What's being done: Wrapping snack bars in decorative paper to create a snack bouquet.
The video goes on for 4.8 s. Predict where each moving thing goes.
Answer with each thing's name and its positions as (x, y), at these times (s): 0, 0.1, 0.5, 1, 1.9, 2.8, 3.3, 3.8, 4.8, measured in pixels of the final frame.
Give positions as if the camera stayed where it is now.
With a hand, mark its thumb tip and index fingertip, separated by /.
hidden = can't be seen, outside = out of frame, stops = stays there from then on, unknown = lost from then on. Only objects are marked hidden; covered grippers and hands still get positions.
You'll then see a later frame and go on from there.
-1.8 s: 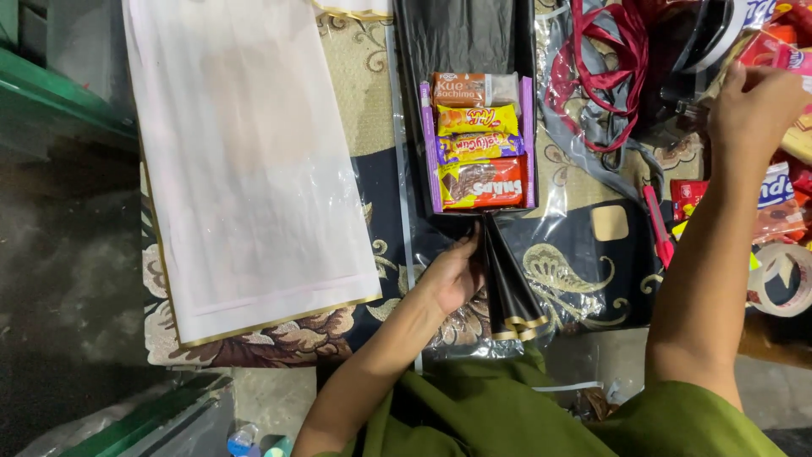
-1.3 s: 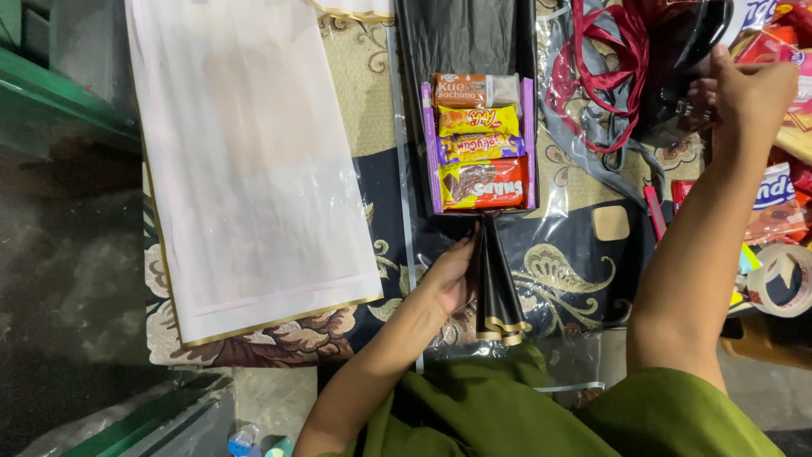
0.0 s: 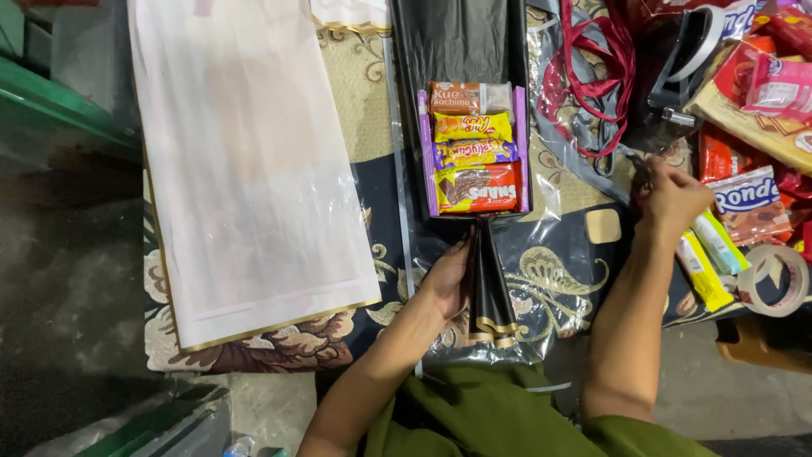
strip of clear tape: (638, 157) (661, 152) (454, 253) hidden hidden (484, 229) stops
left hand: (478, 239)/(486, 245) (477, 235)/(486, 243) (481, 241)/(480, 251) (473, 245)/(470, 251) (478, 233)/(487, 231) (479, 242)/(485, 246) (480, 243)/(487, 249) (479, 241)/(476, 239) (479, 242)/(466, 240)
right hand: (651, 157)/(648, 165) (679, 152)/(673, 154) (462, 246)/(468, 243) (472, 215)/(471, 223) (475, 221)/(475, 213) (485, 231)/(490, 226) (483, 234)/(487, 232) (486, 236)/(491, 232) (491, 223)/(490, 225)

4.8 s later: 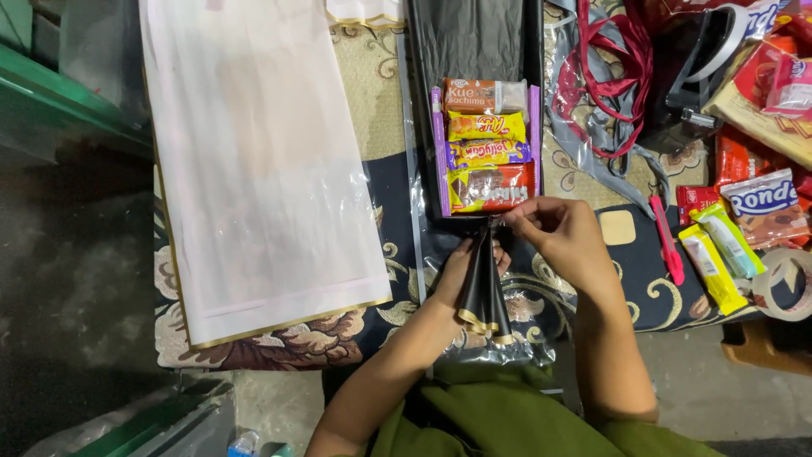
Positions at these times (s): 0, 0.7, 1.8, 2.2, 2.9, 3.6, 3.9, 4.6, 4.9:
strip of clear tape: (497, 222) (501, 228) (511, 225) (502, 226) (493, 232) (483, 238) stops
left hand: (491, 241)/(478, 238) (497, 246)/(495, 244) (503, 237)/(503, 248) (500, 242)/(497, 254) (481, 227)/(497, 254) (478, 246)/(481, 250) (481, 250)/(482, 258) (475, 263)/(467, 265) (480, 258)/(466, 264)
right hand: (507, 222)/(505, 224) (500, 234)/(502, 235) (494, 239)/(514, 244) (532, 241)/(542, 236) (494, 228)/(493, 220) (503, 219)/(495, 221) (502, 217)/(493, 222) (506, 216)/(490, 222) (508, 211)/(493, 219)

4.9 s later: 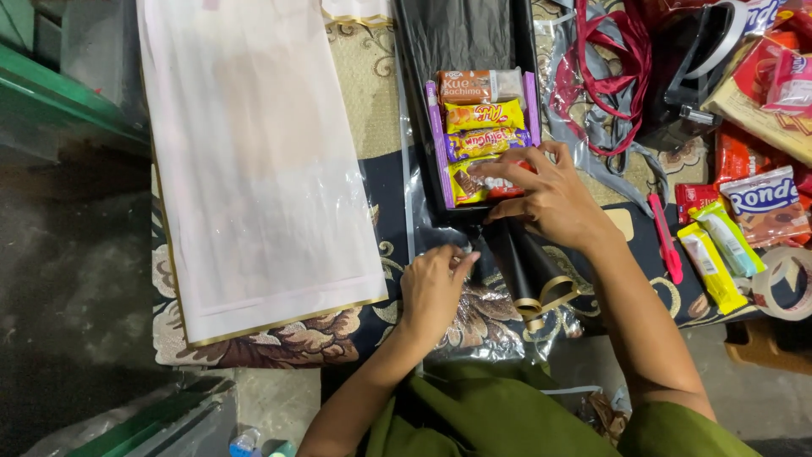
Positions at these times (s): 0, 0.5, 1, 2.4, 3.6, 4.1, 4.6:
strip of clear tape: (476, 239) (480, 232) hidden (482, 226) (508, 220) hidden hidden
left hand: (475, 256)/(461, 262) (480, 250)/(478, 246) (457, 231)/(458, 241) (462, 251)/(474, 242) (469, 247)/(481, 230) (460, 218)/(427, 193) (454, 184)/(432, 161)
right hand: (502, 209)/(487, 217) (515, 202)/(490, 214) (497, 205)/(484, 216) (499, 215)/(486, 219) (528, 238)/(516, 225) (560, 189)/(565, 167) (550, 135)/(542, 144)

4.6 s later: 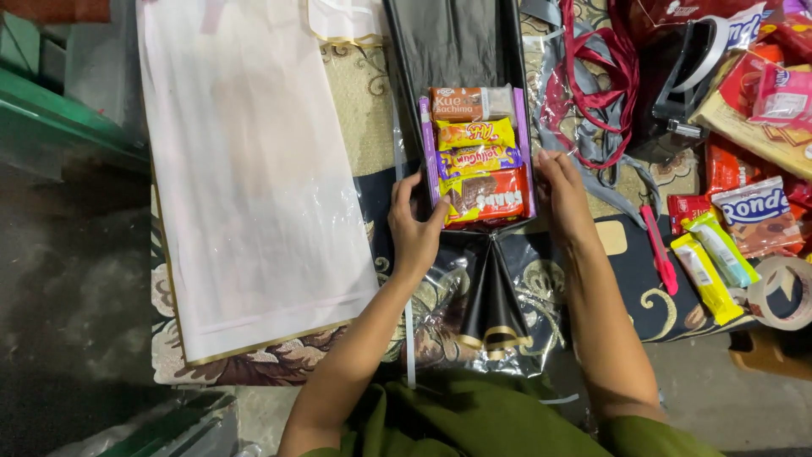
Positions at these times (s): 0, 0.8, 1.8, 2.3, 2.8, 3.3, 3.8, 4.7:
snack bouquet in black gold-edged paper: (478, 152) (491, 145) (421, 133) (428, 185) (449, 154) (451, 162) (450, 166) (450, 171)
left hand: (446, 200)/(424, 178) (392, 195)/(406, 171) (370, 178)/(358, 161) (374, 154)/(365, 149) (405, 162)/(387, 137) (435, 241)/(386, 199) (417, 288)/(394, 241) (433, 294)/(411, 247)
right hand: (539, 151)/(532, 160) (534, 181)/(522, 171) (509, 189)/(503, 161) (513, 196)/(485, 160) (501, 178)/(505, 137) (496, 218)/(510, 165) (508, 282)/(516, 211) (483, 303)/(491, 242)

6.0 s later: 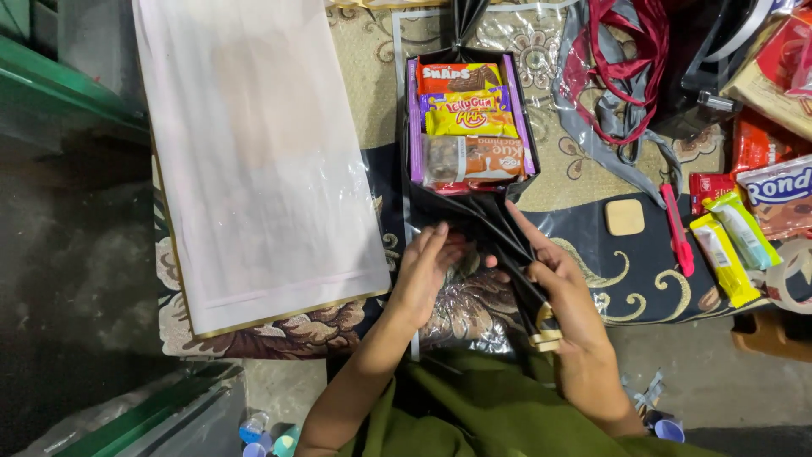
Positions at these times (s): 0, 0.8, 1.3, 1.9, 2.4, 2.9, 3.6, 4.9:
snack bouquet in black gold-edged paper: (469, 114) (474, 131) (474, 133) (472, 130) (478, 138) (480, 139) (482, 146) (483, 146)
left hand: (443, 226)/(457, 228) (480, 231)/(498, 236) (482, 231)/(490, 248) (494, 208)/(504, 223) (484, 239)/(490, 239) (508, 210)/(507, 243) (483, 278)/(425, 226) (437, 239)/(459, 240)
right hand: (517, 276)/(507, 201) (503, 336)/(483, 299) (503, 216)/(483, 219) (487, 219)/(494, 219) (491, 258)/(485, 244) (507, 227)/(503, 201) (518, 266)/(542, 220) (523, 254)/(506, 258)

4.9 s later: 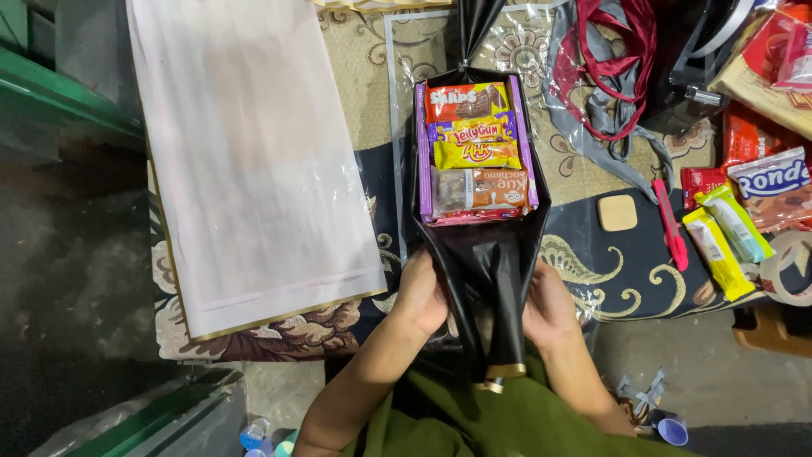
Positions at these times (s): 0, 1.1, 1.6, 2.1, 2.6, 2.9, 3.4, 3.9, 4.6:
snack bouquet in black gold-edged paper: (475, 143) (468, 149) (474, 142) (475, 138) (478, 133) (479, 136) (472, 133) stops
left hand: (431, 237)/(453, 237) (463, 218)/(476, 235) (464, 244)/(469, 252) (474, 235)/(474, 248) (484, 258)/(478, 267) (485, 231)/(491, 246) (453, 226)/(461, 234) (455, 225)/(458, 239) (472, 230)/(463, 244)
right hand: (517, 250)/(500, 254) (488, 247)/(472, 258) (494, 239)/(477, 240) (496, 242)/(484, 239) (490, 243)/(478, 245) (477, 251)/(468, 255) (474, 234)/(453, 218) (448, 220)/(453, 212) (467, 219)/(474, 213)

